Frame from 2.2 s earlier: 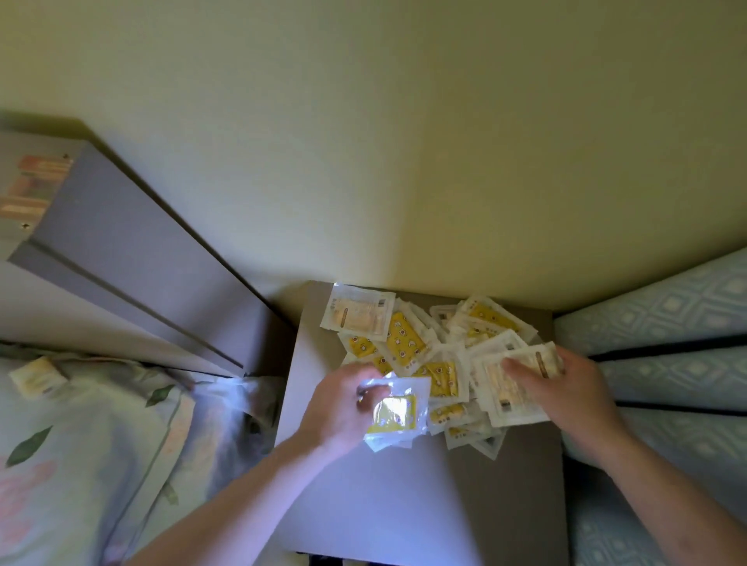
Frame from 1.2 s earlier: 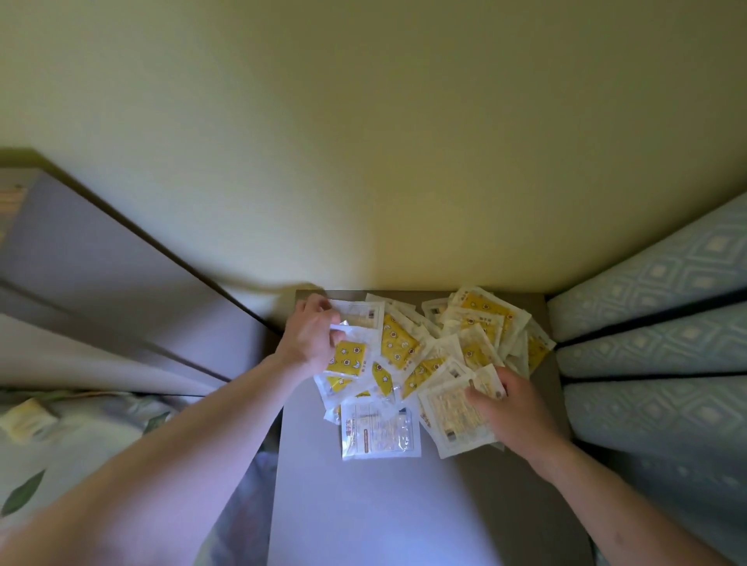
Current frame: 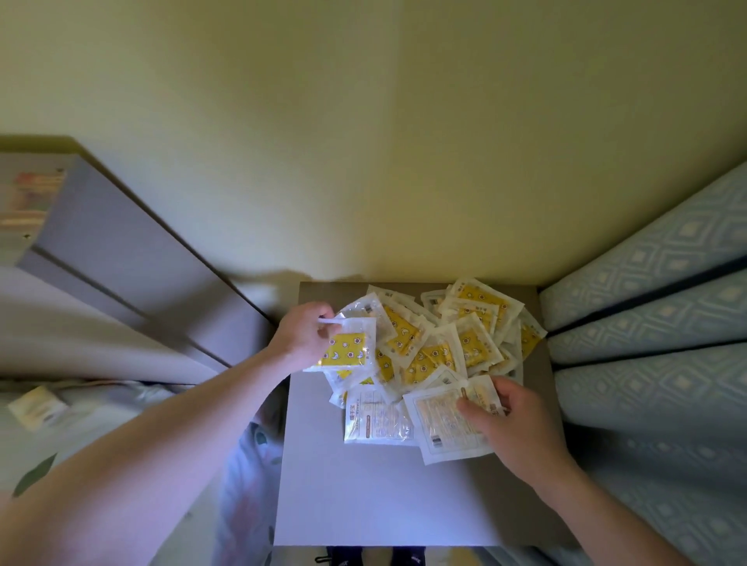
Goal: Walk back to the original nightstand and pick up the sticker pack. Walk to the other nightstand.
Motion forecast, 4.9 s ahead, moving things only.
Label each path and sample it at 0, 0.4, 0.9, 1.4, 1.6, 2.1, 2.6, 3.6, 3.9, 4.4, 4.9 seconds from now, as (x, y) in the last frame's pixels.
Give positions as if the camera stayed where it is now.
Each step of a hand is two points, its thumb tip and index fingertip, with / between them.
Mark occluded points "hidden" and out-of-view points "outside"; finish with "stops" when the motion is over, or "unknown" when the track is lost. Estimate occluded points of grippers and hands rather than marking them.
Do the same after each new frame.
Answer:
bunch of yellow sticker packs: (345, 347) (314, 502) hidden hidden hidden hidden hidden hidden hidden hidden hidden
bunch of white-backed sticker packs: (452, 418) (498, 545) hidden hidden hidden hidden hidden hidden hidden hidden hidden
left hand: (334, 324)/(326, 330) (280, 475)/(270, 490) unknown
right hand: (458, 401)/(458, 385) (498, 520)/(504, 499) unknown

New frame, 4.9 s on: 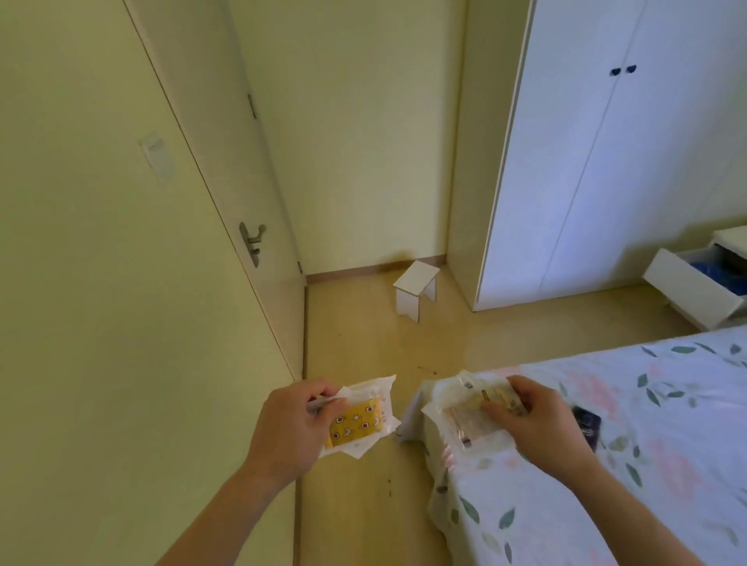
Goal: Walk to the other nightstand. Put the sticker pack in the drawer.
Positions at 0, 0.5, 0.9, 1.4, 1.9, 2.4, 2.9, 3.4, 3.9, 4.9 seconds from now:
bunch of yellow sticker packs: (356, 420) (342, 277) (386, 210) (446, 160) (535, 152) (656, 153) (705, 157) (725, 178) (723, 220) (711, 240)
bunch of white-backed sticker packs: (475, 418) (413, 266) (443, 224) (489, 178) (583, 161) (700, 183) outside outside outside (728, 279)
left hand: (342, 395)/(339, 405) (333, 267)/(332, 268) (382, 203)/(380, 203) (443, 153)/(440, 154) (535, 148)/(533, 146) (661, 147)/(655, 148) (705, 153)/(700, 153) (726, 176)/(723, 174) (723, 218)/(720, 217) (710, 238)/(709, 238)
right hand: (480, 400)/(485, 400) (421, 259)/(422, 259) (452, 223)/(453, 222) (497, 178)/(499, 176) (592, 162)/(595, 158) (710, 189)/(711, 187) outside outside outside (739, 283)/(732, 286)

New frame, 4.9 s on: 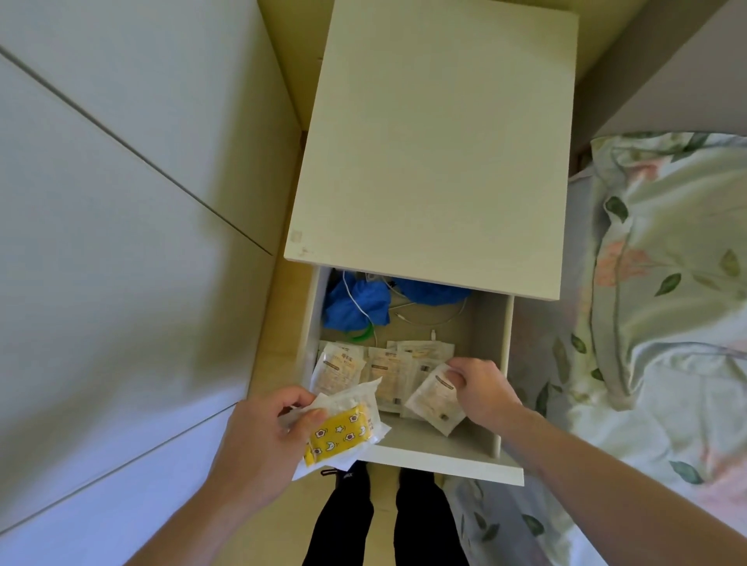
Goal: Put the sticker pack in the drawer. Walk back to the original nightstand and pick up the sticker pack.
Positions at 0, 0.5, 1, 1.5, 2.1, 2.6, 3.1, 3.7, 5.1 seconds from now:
bunch of yellow sticker packs: (340, 432) (356, 424) (378, 421) (353, 412) (386, 392) (344, 374) (350, 377) (361, 370) hidden
bunch of white-backed sticker packs: (439, 398) (409, 386) (407, 367) (407, 367) (407, 367) (407, 367) (407, 367) (407, 367) hidden
white-backed sticker pack: hidden hidden (425, 385) (427, 390) (437, 358) (437, 358) (437, 358) (437, 358) hidden
yellow sticker pack: hidden hidden hidden (382, 418) (421, 409) (441, 392) (423, 393) (426, 391) hidden
left hand: (326, 407)/(324, 413) (340, 398)/(342, 405) (362, 396)/(365, 411) (333, 387)/(335, 397) (361, 377)/(378, 387) (328, 374)/(331, 371) (326, 383)/(327, 378) (340, 410)/(360, 368) unknown
right hand: (452, 369)/(441, 367) (426, 375)/(418, 353) (421, 378)/(411, 384) (424, 379)/(421, 364) (420, 397)/(409, 394) (459, 375)/(447, 364) (438, 398)/(421, 362) (448, 409)/(426, 360) unknown

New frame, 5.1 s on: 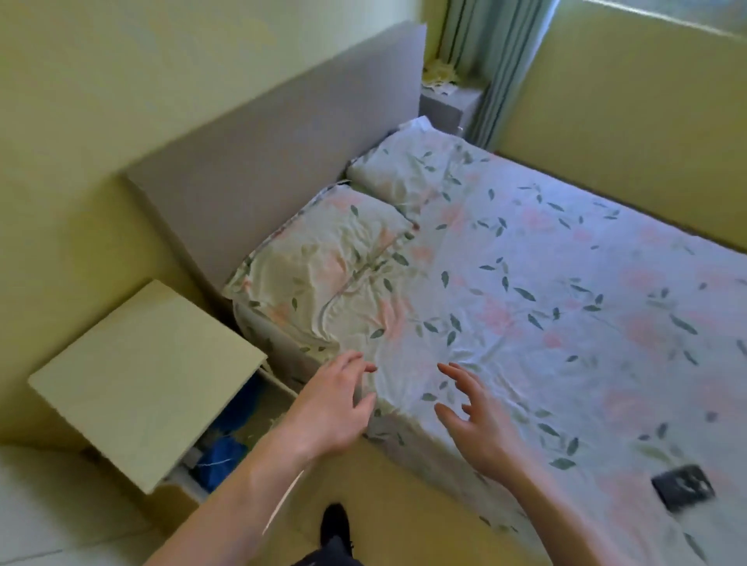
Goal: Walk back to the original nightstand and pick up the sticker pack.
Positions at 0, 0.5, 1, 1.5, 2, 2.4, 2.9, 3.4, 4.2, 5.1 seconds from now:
left hand: (383, 389)/(383, 359) outside outside outside outside outside outside outside outside outside
right hand: (444, 404)/(443, 362) outside outside unknown

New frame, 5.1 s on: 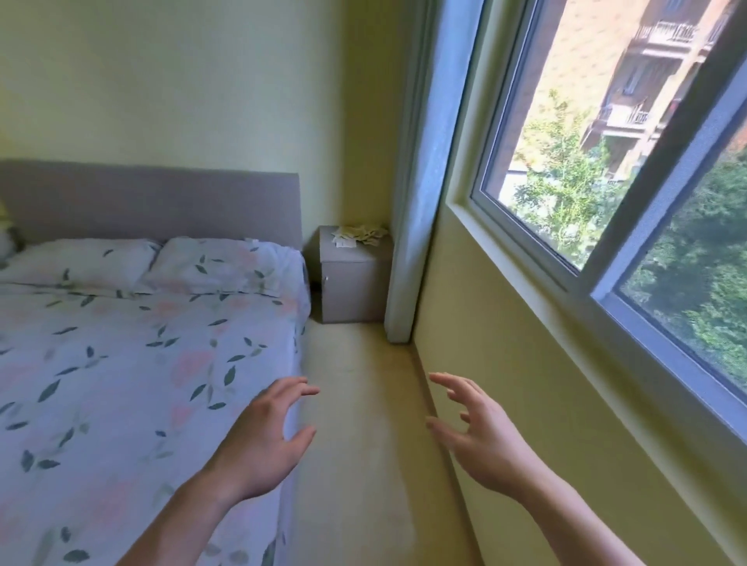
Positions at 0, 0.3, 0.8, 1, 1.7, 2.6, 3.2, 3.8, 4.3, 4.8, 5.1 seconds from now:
left hand: (314, 426)/(321, 393) (343, 308)/(347, 288) (351, 226)/(353, 216) (339, 211)/(340, 201) (331, 192)/(332, 188) (343, 210)/(344, 208) (347, 228)/(351, 220) (344, 224)/(340, 225) (341, 231)/(339, 232) (348, 234)/(344, 235) (348, 237)/(344, 237)
right hand: (430, 422)/(430, 377) (406, 315)/(406, 288) (392, 233)/(390, 219) (377, 211)/(375, 201) (362, 192)/(363, 187) (364, 214)/(366, 214) (363, 230)/(364, 229) (368, 222)/(368, 221) (359, 228)/(360, 230) (366, 225)/(367, 225) (357, 229)/(358, 226)

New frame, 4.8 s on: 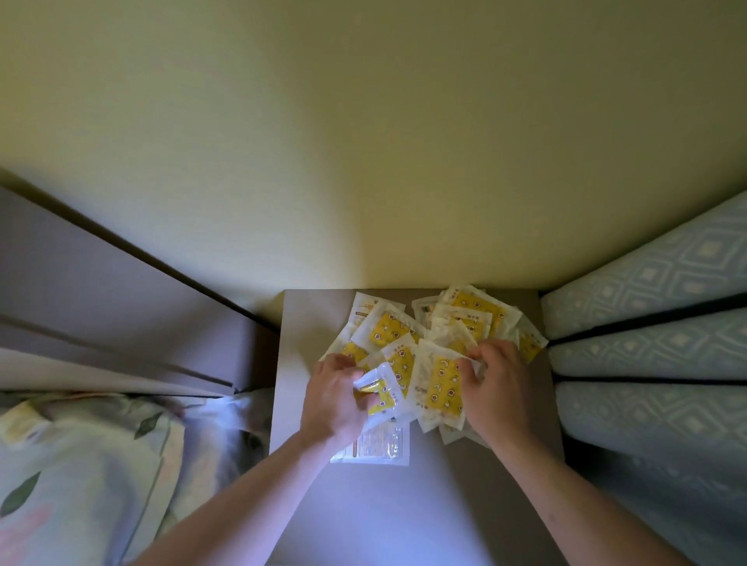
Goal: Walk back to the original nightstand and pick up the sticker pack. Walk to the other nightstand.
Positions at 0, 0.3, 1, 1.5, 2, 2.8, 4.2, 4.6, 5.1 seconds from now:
bunch of yellow sticker packs: (377, 396) (376, 404) (346, 454) (372, 467) (370, 473) outside hidden hidden hidden
bunch of yellow sticker packs: (442, 384) (418, 393) (448, 371) (439, 370) (414, 365) outside hidden hidden hidden
left hand: (378, 393)/(364, 376) (377, 403)/(365, 386) (343, 462)/(332, 428) (360, 468)/(359, 407) (361, 475)/(348, 461) outside unknown
right hand: (461, 361)/(466, 360) (420, 377)/(425, 367) (461, 362)/(466, 360) (451, 361)/(453, 357) (428, 351)/(430, 353) outside unknown

